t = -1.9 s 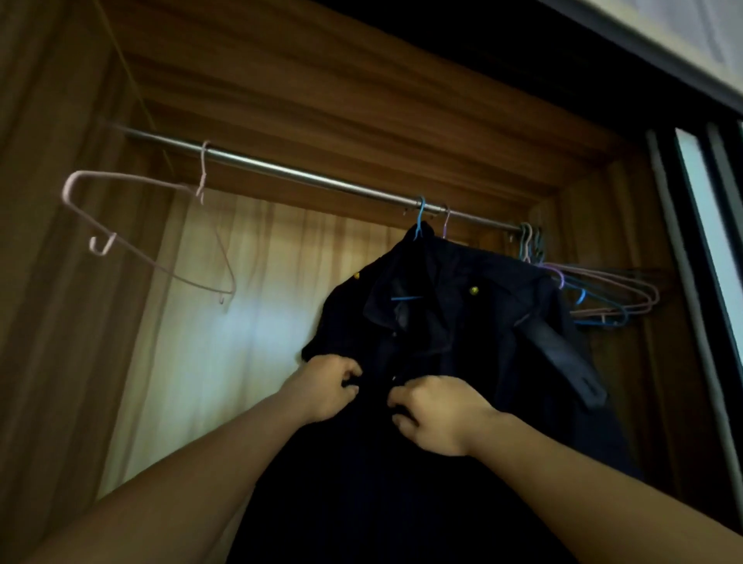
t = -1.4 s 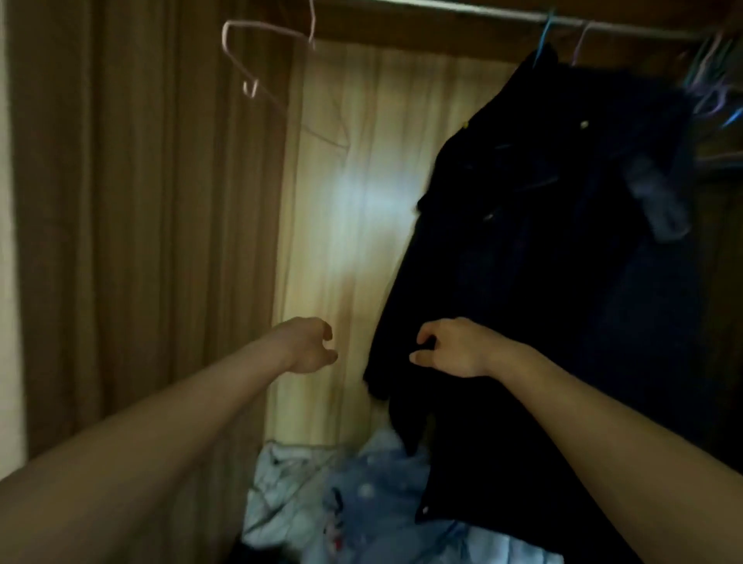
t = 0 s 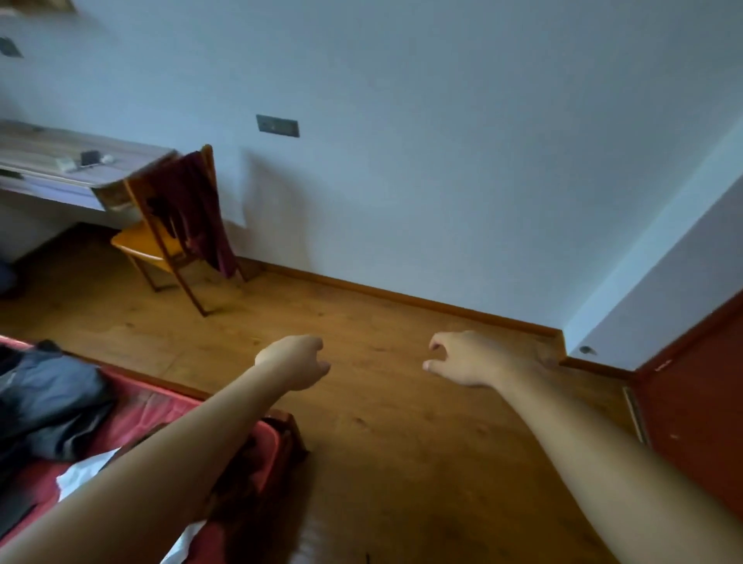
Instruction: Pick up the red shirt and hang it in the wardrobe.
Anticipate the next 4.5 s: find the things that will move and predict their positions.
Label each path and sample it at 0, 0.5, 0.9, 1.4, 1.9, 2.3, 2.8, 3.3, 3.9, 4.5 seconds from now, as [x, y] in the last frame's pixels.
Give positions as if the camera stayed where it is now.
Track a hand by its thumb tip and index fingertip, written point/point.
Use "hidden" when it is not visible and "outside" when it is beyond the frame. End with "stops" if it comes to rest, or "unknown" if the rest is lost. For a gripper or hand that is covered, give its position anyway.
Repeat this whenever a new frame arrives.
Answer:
red shirt: [195, 209] [195, 209] [195, 209] [195, 209] [195, 209] [193, 207] [190, 206] [158, 206] [122, 221] [49, 247]
left hand: [330, 360]/[320, 342] [292, 263]/[277, 247] [268, 217]/[251, 209] [195, 179]/[183, 178] [171, 156]/[163, 157] [169, 159]/[150, 160] [160, 163]/[162, 161] [111, 147]/[114, 144] [61, 169]/[39, 162] outside
right hand: [421, 363]/[428, 346] [354, 247]/[357, 245] [313, 200]/[313, 199] [238, 161]/[241, 163] [200, 148]/[205, 152] [190, 161]/[200, 164] [176, 155]/[178, 162] [149, 149]/[146, 139] [34, 109]/[39, 114] outside

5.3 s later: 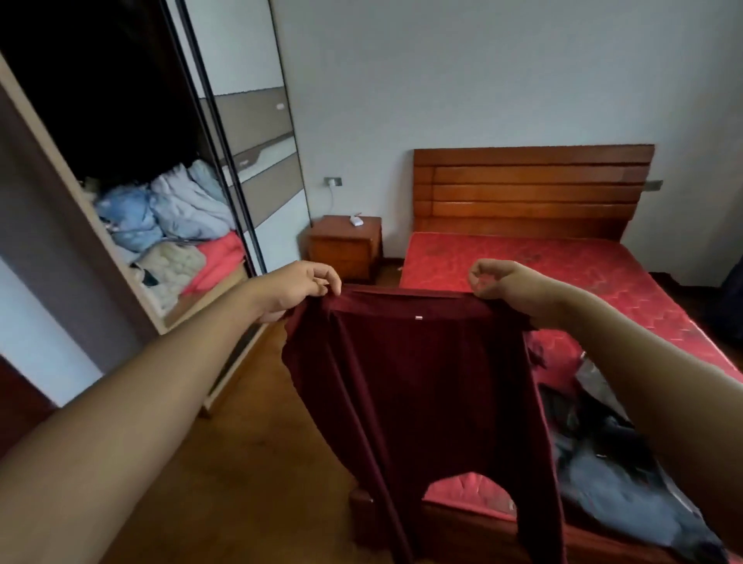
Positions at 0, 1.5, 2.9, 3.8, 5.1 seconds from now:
red shirt: [424, 401] [203, 283] [158, 198] [60, 120] [95, 172]
left hand: [317, 298]/[338, 301] [113, 232]/[124, 232] [102, 169]/[109, 179] outside [34, 137]/[24, 146]
right hand: [480, 296]/[475, 290] [220, 209]/[226, 205] [137, 158]/[155, 160] [4, 68]/[27, 83] [55, 127]/[56, 131]

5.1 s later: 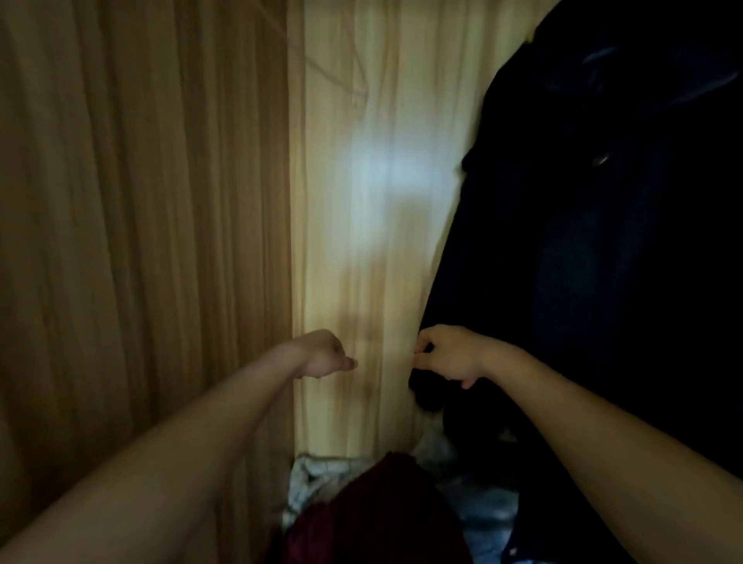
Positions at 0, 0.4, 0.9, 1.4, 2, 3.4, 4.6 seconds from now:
left hand: [360, 360]/[343, 366] [460, 190]/[430, 204] outside/[671, 15] outside outside/[642, 29] [719, 15]/[687, 46] outside
right hand: [406, 359]/[414, 360] [530, 181]/[546, 191] outside outside outside unknown

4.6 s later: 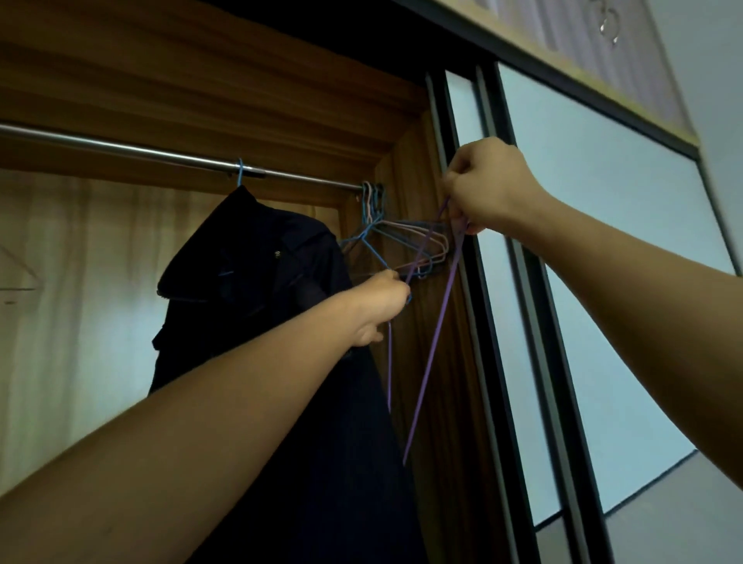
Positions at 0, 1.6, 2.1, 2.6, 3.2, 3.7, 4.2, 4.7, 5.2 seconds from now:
purple hanger: [424, 314] [339, 303] [344, 291] [338, 255] outside outside outside outside outside
left hand: [406, 292]/[411, 284] [341, 280]/[350, 273] [350, 261]/[352, 259] [330, 251]/[313, 245] outside outside outside outside outside
right hand: [458, 181]/[451, 195] [405, 274]/[404, 251] [367, 215]/[368, 221] [296, 212]/[291, 198] outside outside outside outside outside

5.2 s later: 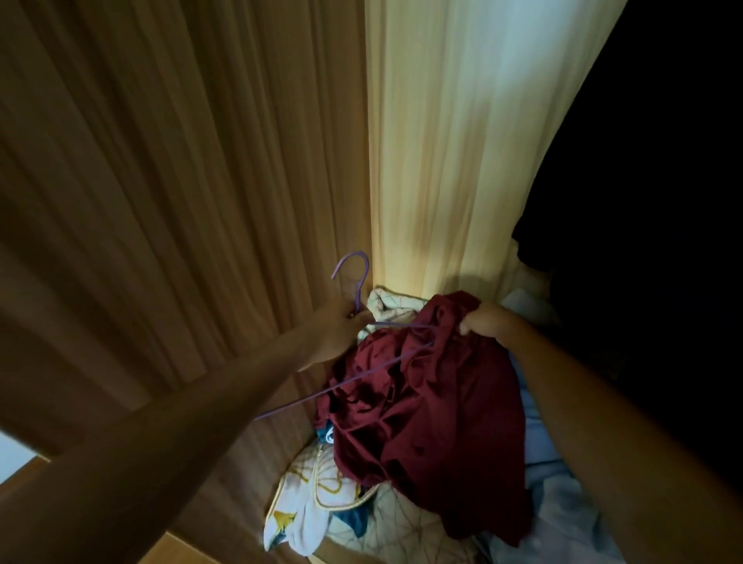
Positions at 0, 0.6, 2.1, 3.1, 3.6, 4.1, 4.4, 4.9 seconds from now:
red shirt: [435, 413] [432, 420] [372, 433] [335, 452] [322, 481] [396, 504] [464, 523] hidden
purple hanger: [360, 347] [367, 363] [394, 337] [427, 261] [418, 230] [469, 218] [459, 217] [485, 257]
left hand: [368, 311]/[362, 330] [380, 328]/[374, 352] [414, 297]/[415, 313] [445, 217]/[442, 240] [432, 157]/[434, 190] [480, 146]/[473, 178] [499, 139]/[496, 174] [527, 176]/[518, 188]
right hand: [463, 338]/[471, 329] [452, 321]/[450, 326] [494, 299]/[498, 305] [702, 98]/[655, 125] [671, 124]/[623, 147] [704, 144]/[700, 183] outside [638, 128]/[619, 163]

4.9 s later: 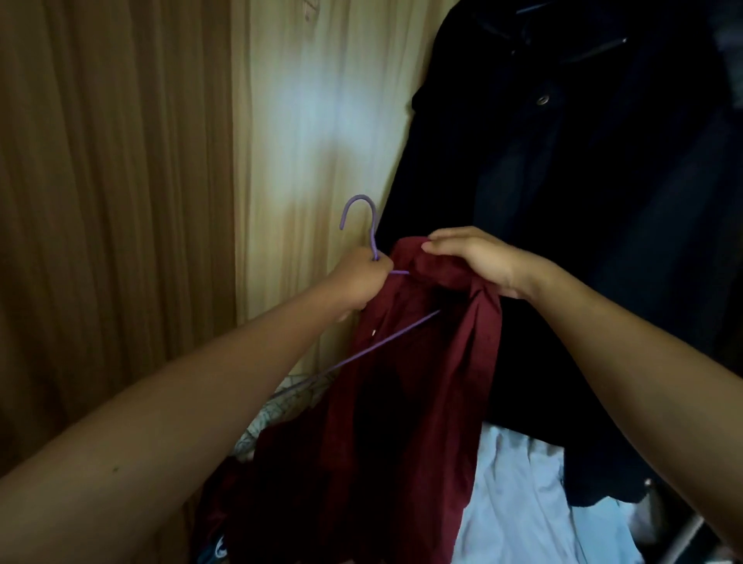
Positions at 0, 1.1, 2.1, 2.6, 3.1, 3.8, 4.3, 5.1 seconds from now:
red shirt: [401, 419] [418, 371] [407, 334] [381, 260] [425, 187] [513, 135] [539, 104] [533, 68]
purple hanger: [371, 308] [388, 211] [431, 184] [379, 98] [437, 3] outside outside outside
left hand: [382, 266]/[383, 271] [369, 335]/[373, 309] [391, 159]/[381, 170] [341, 78]/[330, 75] outside outside outside outside
right hand: [422, 247]/[420, 260] [444, 197]/[452, 212] [476, 186]/[481, 192] [477, 129]/[474, 117] outside outside outside outside

